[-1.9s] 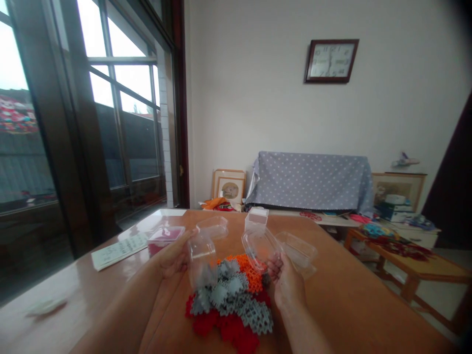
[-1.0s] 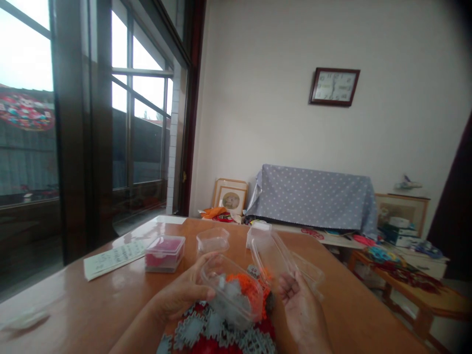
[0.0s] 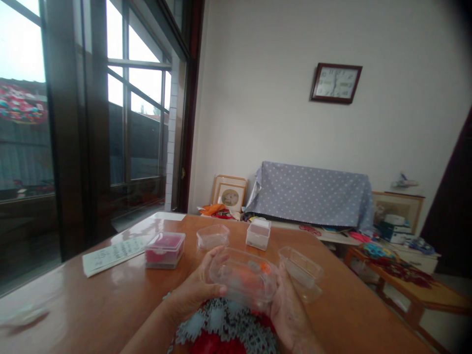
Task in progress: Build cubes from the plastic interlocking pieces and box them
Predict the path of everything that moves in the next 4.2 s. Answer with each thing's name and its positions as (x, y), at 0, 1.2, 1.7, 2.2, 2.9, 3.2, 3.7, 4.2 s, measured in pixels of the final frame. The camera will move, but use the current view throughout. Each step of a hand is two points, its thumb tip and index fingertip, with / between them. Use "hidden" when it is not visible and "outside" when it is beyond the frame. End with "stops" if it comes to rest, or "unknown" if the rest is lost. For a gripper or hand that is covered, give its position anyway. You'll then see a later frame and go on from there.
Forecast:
clear plastic tub: (242, 282) (237, 237) (241, 243) (241, 245) (241, 249) stops
clear plastic tub lid: (243, 270) (237, 229) (242, 236) (242, 238) stops
pile of red, gray and orange interlocking pieces: (223, 325) (223, 325) (223, 325) (223, 325) (223, 325) (223, 325) (223, 325) (250, 301)
left hand: (223, 290)/(224, 248) (231, 235)/(221, 224) (239, 241)/(228, 230) unknown
right hand: (280, 266)/(261, 267) (298, 267)/(288, 268) (294, 265)/(285, 266) (291, 265)/(284, 267) (293, 267)/(286, 269) (291, 267)/(285, 269) (298, 269)/(291, 271) (296, 269)/(286, 272)

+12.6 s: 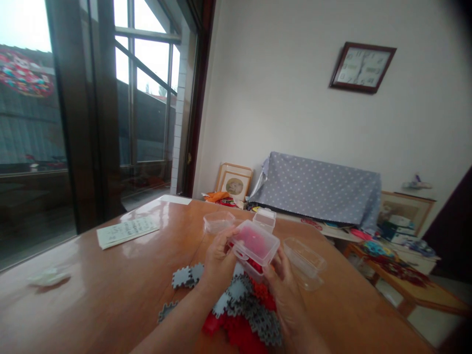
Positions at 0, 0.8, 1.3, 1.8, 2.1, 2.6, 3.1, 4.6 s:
right hand: (269, 263)/(275, 242) (269, 264)/(291, 244) (264, 267)/(288, 244) (261, 270)/(281, 244) (260, 272)/(276, 246) stops

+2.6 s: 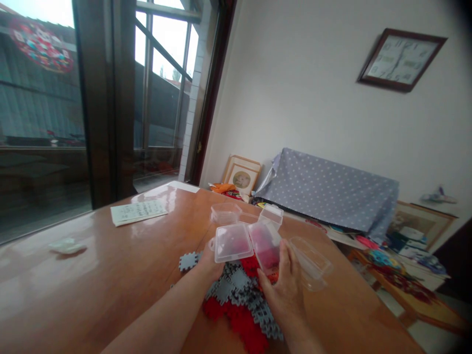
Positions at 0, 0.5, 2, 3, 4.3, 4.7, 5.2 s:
translucent box with hinged lid: (261, 244) (259, 244) (263, 245) (278, 240) (273, 244) stops
left hand: (231, 235)/(237, 234) (237, 237)/(239, 230) (255, 265)/(255, 248) (257, 256)/(261, 250) (261, 247)/(261, 229) (257, 244)/(257, 228) (258, 247)/(261, 229)
right hand: (264, 267)/(284, 243) (265, 267)/(282, 243) (266, 267)/(285, 243) (297, 255)/(312, 245) (298, 255)/(292, 244) (299, 254)/(287, 245) (300, 255)/(281, 249)

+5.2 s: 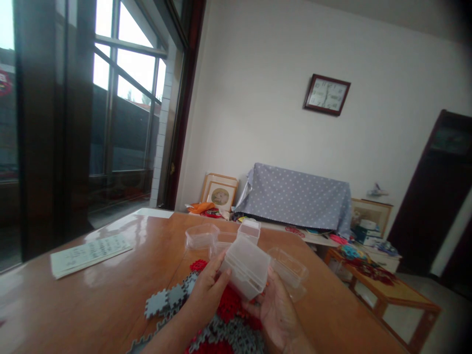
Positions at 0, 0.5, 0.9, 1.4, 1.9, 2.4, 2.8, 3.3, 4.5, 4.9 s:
translucent box with hinged lid: (247, 266) (246, 268) (245, 269) (244, 268) (244, 268) (244, 269) (247, 269) (246, 279) (163, 249) (164, 246)
left hand: (231, 269)/(234, 249) (230, 273)/(233, 251) (235, 279)/(231, 250) (237, 280)/(230, 250) (238, 282)/(229, 252) (238, 282)/(230, 251) (229, 276)/(231, 253) (233, 302)/(228, 250) (164, 254)/(156, 239) (162, 254)/(158, 236)

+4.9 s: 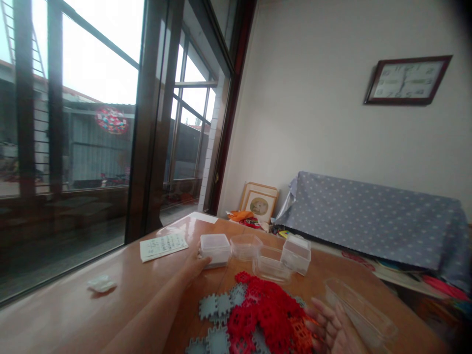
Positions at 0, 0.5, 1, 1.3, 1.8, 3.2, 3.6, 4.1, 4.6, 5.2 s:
pile of red, gray and orange interlocking pieces: (255, 317) (255, 317) (255, 317) (272, 336) (272, 330) (259, 316) (257, 310) (258, 313) (252, 309) (252, 312)
left hand: (215, 257)/(210, 240) (208, 257)/(205, 241) (227, 275)/(222, 267) outside/(262, 287) (265, 346)/(265, 294) (242, 289)/(239, 279) (240, 287)/(238, 264) (245, 295)/(239, 268) (238, 293)/(239, 288) (239, 291)/(241, 282)
right hand: (331, 303)/(314, 303) (326, 308)/(314, 307) (310, 317)/(317, 302) (294, 320)/(308, 299) unknown

